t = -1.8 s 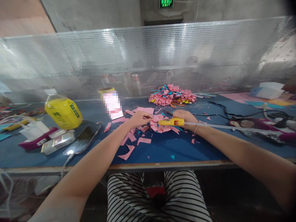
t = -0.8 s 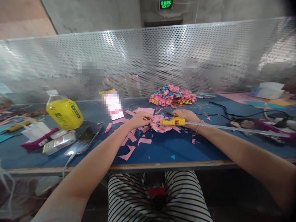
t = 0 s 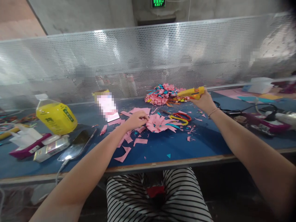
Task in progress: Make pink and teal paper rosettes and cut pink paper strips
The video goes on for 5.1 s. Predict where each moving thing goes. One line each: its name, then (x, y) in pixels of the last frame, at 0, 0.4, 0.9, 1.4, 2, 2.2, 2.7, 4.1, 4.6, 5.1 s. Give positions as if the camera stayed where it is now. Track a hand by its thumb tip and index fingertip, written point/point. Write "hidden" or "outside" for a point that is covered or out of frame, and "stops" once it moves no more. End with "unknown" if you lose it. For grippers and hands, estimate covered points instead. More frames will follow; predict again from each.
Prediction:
yellow hot glue gun: (194, 93) (211, 88) (214, 92) (208, 103) (213, 105) (213, 105) (213, 105) hidden hidden hidden
scissors with red and yellow handles: (177, 118) (177, 118) (177, 118) (177, 118) (177, 118) (181, 116) (161, 93) (156, 108) (153, 109) (153, 110)
right hand: (188, 99)/(192, 94) (206, 94)/(210, 95) (217, 97)/(216, 99) (210, 98)/(210, 98) (178, 117)/(184, 117) (181, 111)/(187, 114) (169, 94)/(174, 98) (162, 109)/(160, 110) stops

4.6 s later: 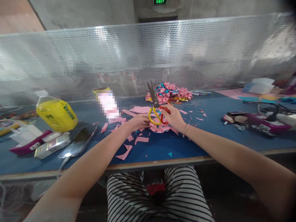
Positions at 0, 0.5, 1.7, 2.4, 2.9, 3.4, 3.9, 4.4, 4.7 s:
scissors with red and yellow handles: (156, 107) (157, 107) (184, 109) (189, 109) stops
pink and teal paper rosette: (159, 125) (159, 124) (166, 123) (154, 105) (154, 117) (157, 113) (150, 112) (151, 110) (153, 109)
left hand: (151, 122)/(152, 119) (150, 122)/(149, 118) (155, 123)/(160, 123) (146, 103)/(145, 106) (147, 108)/(148, 109) unknown
right hand: (161, 110)/(159, 109) (162, 109)/(159, 109) (185, 105)/(184, 108) (174, 101)/(170, 100) (165, 107)/(161, 107) (162, 112)/(165, 111) (168, 111)/(171, 116) (161, 114)/(160, 111) (160, 113)/(160, 113)

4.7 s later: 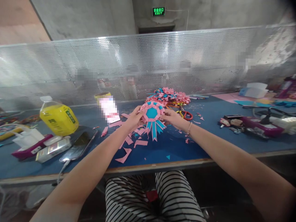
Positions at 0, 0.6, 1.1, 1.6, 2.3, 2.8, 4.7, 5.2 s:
pink and teal paper rosette: (152, 113) (154, 110) (154, 111) (154, 111) (156, 112) (161, 110) hidden hidden
left hand: (147, 110)/(146, 109) (152, 121)/(146, 111) (151, 122)/(147, 111) (151, 116)/(147, 113) (151, 118)/(148, 112) (147, 122)/(146, 113) (145, 122)/(146, 117) (139, 125)/(142, 124)
right hand: (159, 117)/(159, 117) (161, 113)/(160, 113) (161, 115)/(160, 114) (160, 116)/(161, 114) (160, 116)/(163, 114) (166, 113)/(165, 105) (174, 108)/(171, 106) (164, 120)/(161, 122)

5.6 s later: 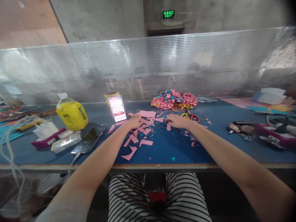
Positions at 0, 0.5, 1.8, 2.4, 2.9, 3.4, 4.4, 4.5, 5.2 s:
scissors with red and yellow handles: (189, 116) (189, 116) (187, 115) (193, 115) (189, 112) (173, 113) (177, 109) (176, 110) (164, 117)
pink paper sheet: (148, 114) (148, 114) (149, 109) (146, 110) (154, 120) (156, 118) (159, 113) (158, 113) (141, 98)
left hand: (143, 123)/(143, 117) (145, 121)/(146, 118) (141, 111)/(144, 110) (139, 109)/(142, 110) (148, 125)/(147, 124) (150, 118)/(151, 117) (149, 114)/(147, 107) (151, 115)/(149, 114) (141, 106)/(140, 107)
right hand: (169, 122)/(166, 123) (169, 123)/(166, 123) (185, 118)/(187, 117) (190, 115)/(194, 118) (177, 109)/(182, 114) (162, 118)/(165, 119) (165, 115)/(170, 113) (164, 115)/(169, 113) (157, 119)/(164, 117)

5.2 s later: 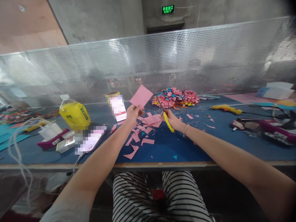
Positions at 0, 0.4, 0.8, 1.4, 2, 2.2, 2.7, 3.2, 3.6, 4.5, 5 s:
pink paper sheet: (142, 97) (141, 95) (149, 99) (151, 99) (151, 99) (151, 98) (151, 98) (151, 99) (151, 99) (155, 101) (155, 100)
left hand: (142, 105)/(140, 106) (141, 104)/(141, 104) (148, 106)/(147, 106) (149, 107)/(148, 107) (149, 107)/(148, 109) (149, 107)/(148, 108) (149, 107)/(148, 108) (150, 106)/(148, 107) (149, 106)/(148, 108) (152, 109)/(150, 110) (152, 108)/(150, 110)

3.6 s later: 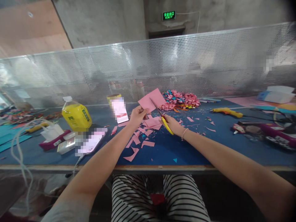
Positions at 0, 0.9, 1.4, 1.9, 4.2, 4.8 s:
pink paper sheet: (152, 101) (155, 103) (156, 103) (159, 106) (158, 108) (154, 110)
left hand: (150, 109)/(148, 110) (153, 111)/(150, 113) (153, 111)/(151, 113) (155, 114)/(152, 116) stops

